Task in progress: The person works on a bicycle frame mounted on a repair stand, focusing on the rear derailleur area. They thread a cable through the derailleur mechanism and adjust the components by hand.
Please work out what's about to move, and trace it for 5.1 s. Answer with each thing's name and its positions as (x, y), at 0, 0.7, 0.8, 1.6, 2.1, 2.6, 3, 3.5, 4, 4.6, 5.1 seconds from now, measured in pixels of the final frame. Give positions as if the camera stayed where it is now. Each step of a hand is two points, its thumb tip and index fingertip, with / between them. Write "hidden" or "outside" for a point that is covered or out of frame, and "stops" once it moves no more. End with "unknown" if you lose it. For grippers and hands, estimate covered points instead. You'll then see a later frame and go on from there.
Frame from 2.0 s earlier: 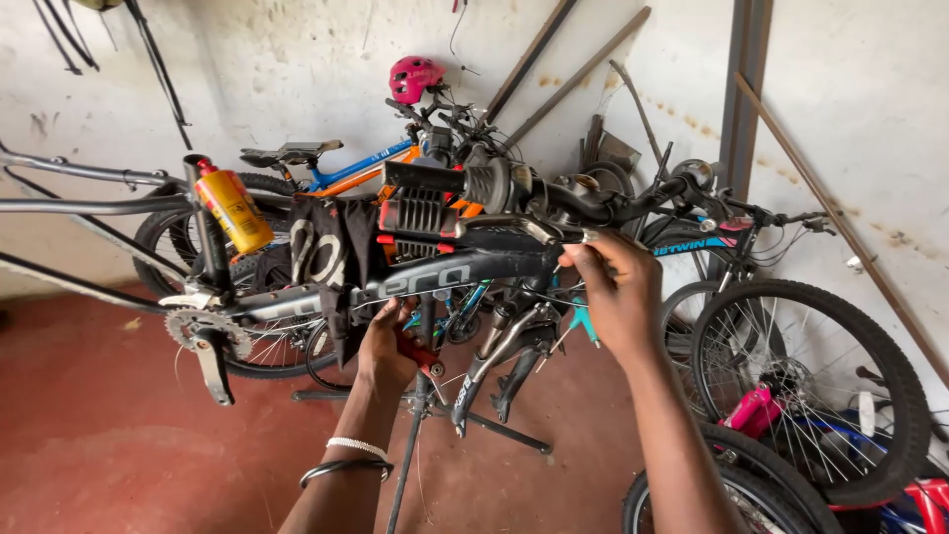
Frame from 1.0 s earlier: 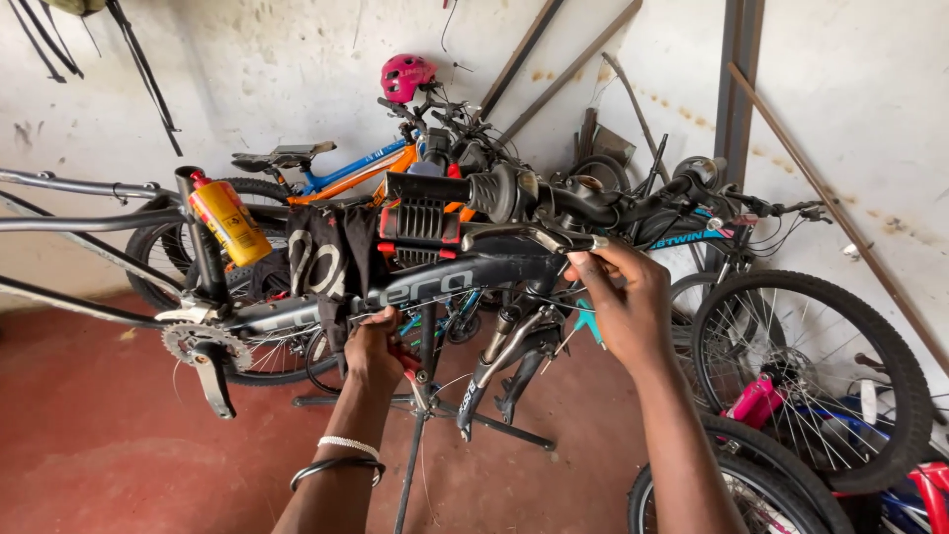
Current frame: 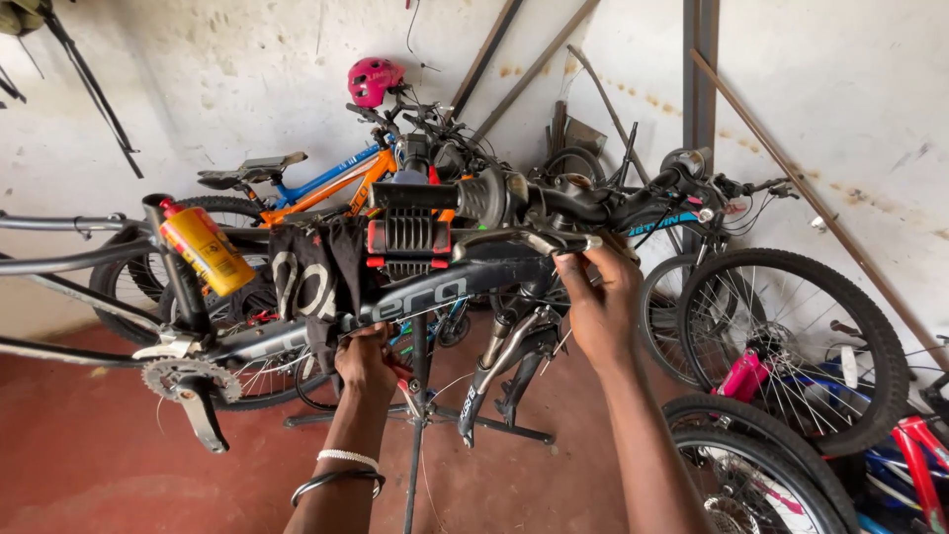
dark grey bicycle frame: (363, 311) (390, 291) (394, 295) (398, 304) (370, 313) (369, 315) (375, 310) (375, 310) (375, 310) (375, 310) (316, 324)
red folding multi-tool: (402, 375) (400, 322) (436, 293) (429, 295) (444, 379) (432, 367) (420, 424) (518, 390) (551, 408) (557, 383) (419, 253)
bicycle cable with black housing: (378, 329) hidden hidden hidden (409, 321) (409, 322) (461, 383) (495, 357) (476, 376) (430, 366) (430, 366)
left hand: (386, 329)/(365, 334) (420, 237)/(427, 235) (461, 205)/(466, 202) (472, 176)/(477, 219) (417, 316)/(421, 317) (405, 319)/(411, 314) (403, 350)/(415, 363) (493, 338)/(507, 356) (449, 352)/(459, 355) (171, 312)/(177, 322) (75, 229)/(91, 293)
right hand: (567, 249)/(558, 246) (539, 238)/(524, 238) (551, 231)/(531, 229) (534, 232)/(513, 235) (519, 247)/(533, 241) (528, 321)/(517, 306) (528, 338)/(521, 337) (517, 398)/(520, 390) (536, 416)/(553, 420) (535, 376)/(524, 384) (390, 252)/(423, 210)

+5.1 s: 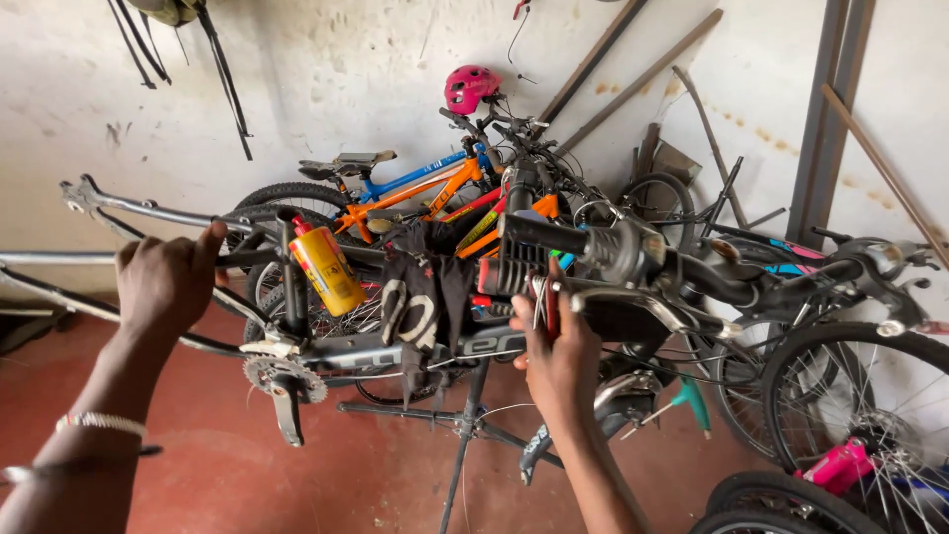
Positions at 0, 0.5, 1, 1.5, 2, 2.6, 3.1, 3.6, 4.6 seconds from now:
dark grey bicycle frame: (415, 349) (415, 348) (438, 394) (510, 446) (498, 474) (411, 453) (564, 512) (617, 506) (686, 513)
red folding multi-tool: (546, 306) (548, 295) (624, 299) (697, 284) outside outside outside outside outside
left hand: (218, 227)/(219, 286) (204, 252)/(210, 300) (261, 344)/(251, 389) (409, 483)/(382, 476) (232, 430)/(222, 405) (114, 494)/(133, 526) outside unknown
right hand: (519, 302)/(554, 258) (523, 291)/(531, 282) (602, 299)/(618, 265) (674, 287)/(674, 281) (593, 501)/(549, 516) outside outside outside outside

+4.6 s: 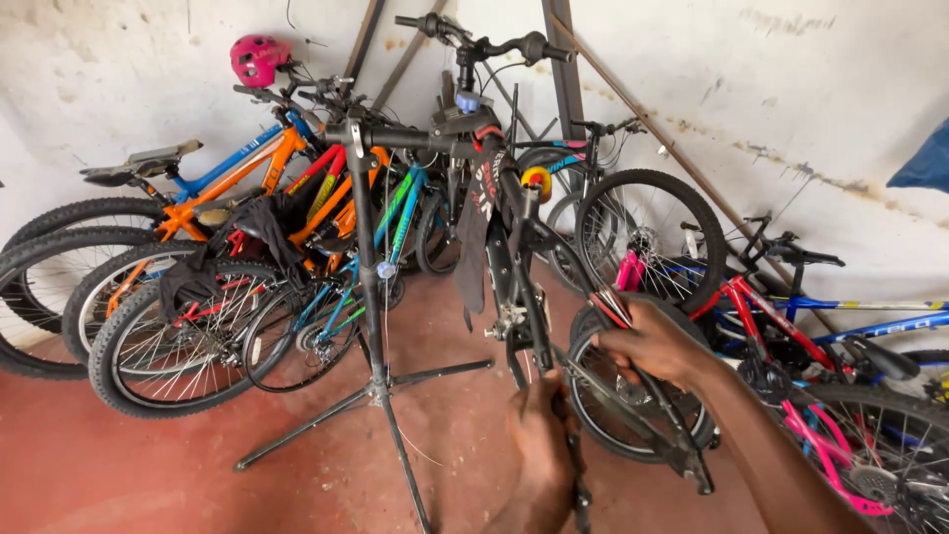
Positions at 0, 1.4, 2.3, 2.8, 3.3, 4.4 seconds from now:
dark grey bicycle frame: (522, 260) (507, 148) stops
red folding multi-tool: (611, 309) (427, 209) (528, 113) (508, 136) (493, 170) hidden
left hand: (551, 370)/(570, 398) (416, 201)/(421, 213) (511, 100)/(510, 105) (493, 139)/(491, 148) (500, 224)/(497, 223) (345, 78)/(350, 93)
right hand: (590, 335)/(592, 318) (423, 198)/(426, 212) (557, 114)/(554, 107) (536, 124)/(531, 120) (507, 154)/(515, 139) (410, 148)/(411, 159)

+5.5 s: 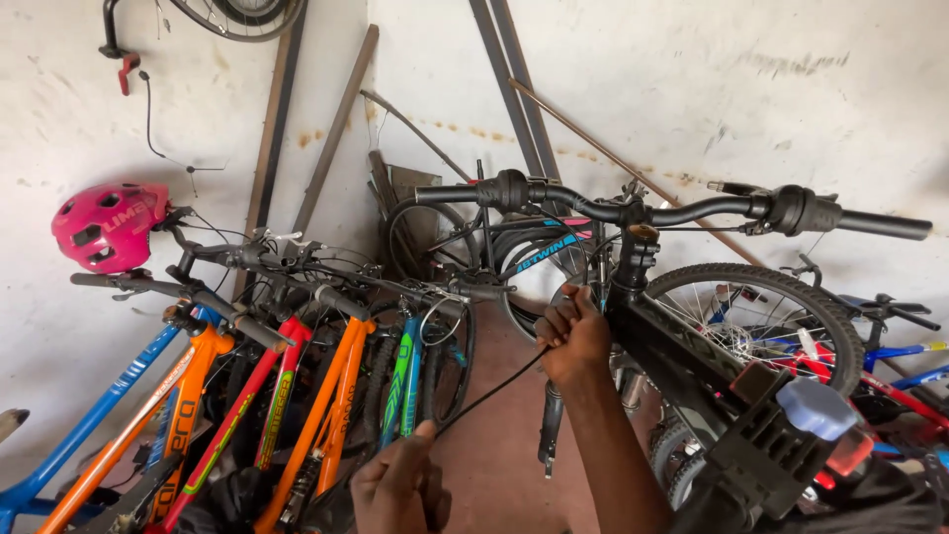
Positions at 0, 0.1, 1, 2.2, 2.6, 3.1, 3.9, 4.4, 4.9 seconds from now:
bicycle cable with black housing: (489, 393) (491, 386) (572, 471) (603, 373) (606, 352) (613, 349) (622, 354) (636, 367) (647, 372)
right hand: (585, 284)/(567, 290) (585, 275)/(562, 276) (561, 375)/(584, 342) (657, 425)/(638, 418) (663, 401)/(646, 390) (659, 399)/(651, 389) (670, 408)/(659, 401) (670, 410)/(660, 404) (673, 410)/(669, 410)

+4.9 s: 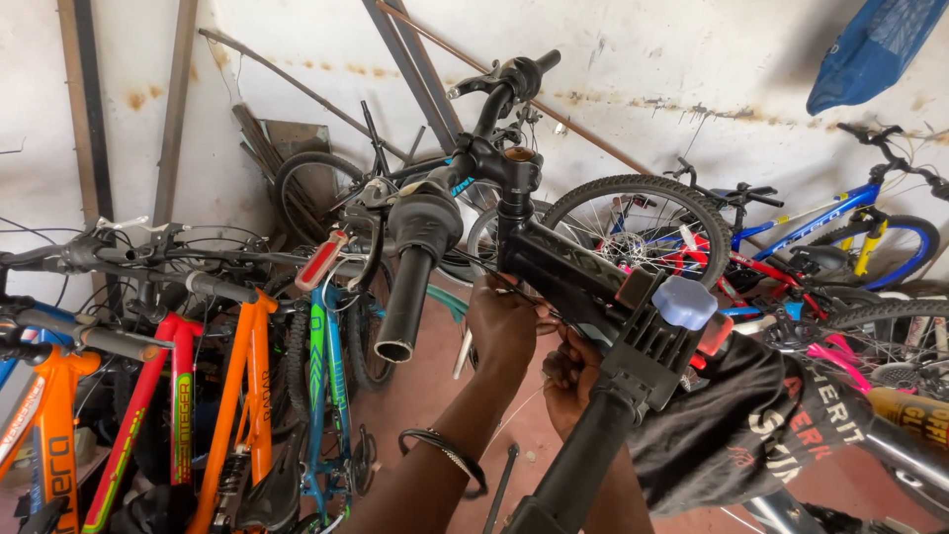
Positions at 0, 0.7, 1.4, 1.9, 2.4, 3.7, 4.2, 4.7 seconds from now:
dark grey bicycle frame: (571, 282) (571, 282) (579, 275) (576, 278) (597, 278) (865, 448) stops
bicycle cable with black housing: (541, 306) (560, 323) (575, 332) (575, 332) (575, 332) (575, 332) (633, 467) (683, 520)
left hand: (521, 316)/(518, 286) (548, 310)/(548, 306) (454, 252)/(457, 239) (525, 251)/(512, 261) (480, 249)/(496, 261) (560, 367)/(557, 330) unknown
right hand: (573, 334)/(569, 335) (570, 339)/(566, 330) (673, 403)/(670, 380) (632, 398)/(643, 348) (626, 399)/(637, 356) (638, 393)/(660, 363) outside outside

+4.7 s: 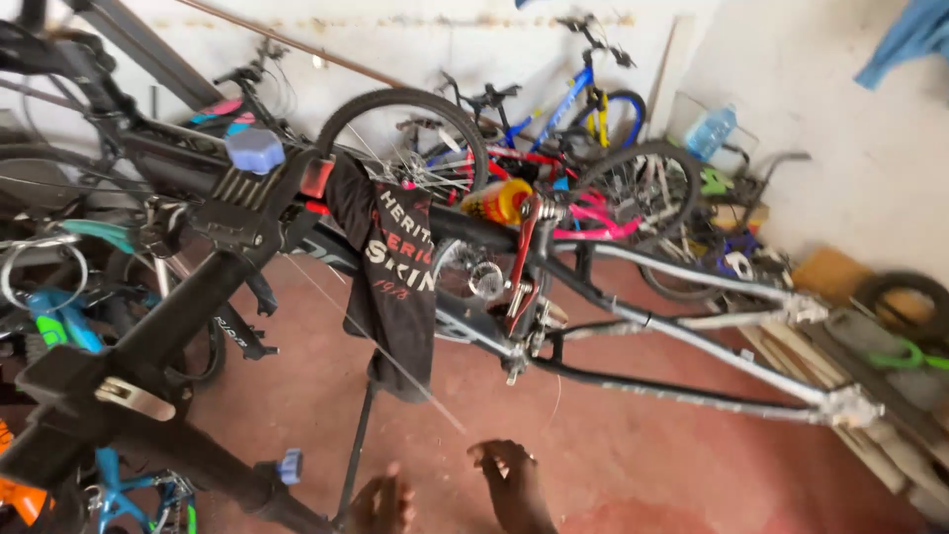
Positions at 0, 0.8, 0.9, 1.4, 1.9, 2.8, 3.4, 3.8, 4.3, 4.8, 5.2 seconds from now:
dark grey bicycle frame: (474, 252) (474, 252) (474, 252) (474, 252) (474, 252) (485, 251) (476, 313) stops
black printed cloth: (394, 267) (437, 383) (445, 432) (536, 383) (530, 382) (478, 315) (530, 392) (521, 407) (556, 374) (535, 374) (561, 386)
bicycle cable with black housing: (393, 363) (358, 350) stops
left hand: (423, 470)/(409, 448) (472, 479)/(450, 480) (433, 476)/(405, 483) (510, 363)/(502, 377) (522, 362)/(512, 357) (457, 292)/(417, 295) (509, 346)/(510, 356) (526, 373)/(519, 371) (545, 353)/(519, 348) (532, 359)/(535, 353) (543, 364)/(539, 372)
right hand: (480, 447)/(474, 448) (448, 364)/(439, 364) (475, 406)/(464, 397) (604, 398)/(619, 393) (532, 406)/(533, 397) (455, 363)/(475, 309) (492, 393)/(513, 356) (518, 434)/(516, 433) (570, 403)/(589, 356) (559, 402)/(560, 363) (601, 402)/(601, 391)

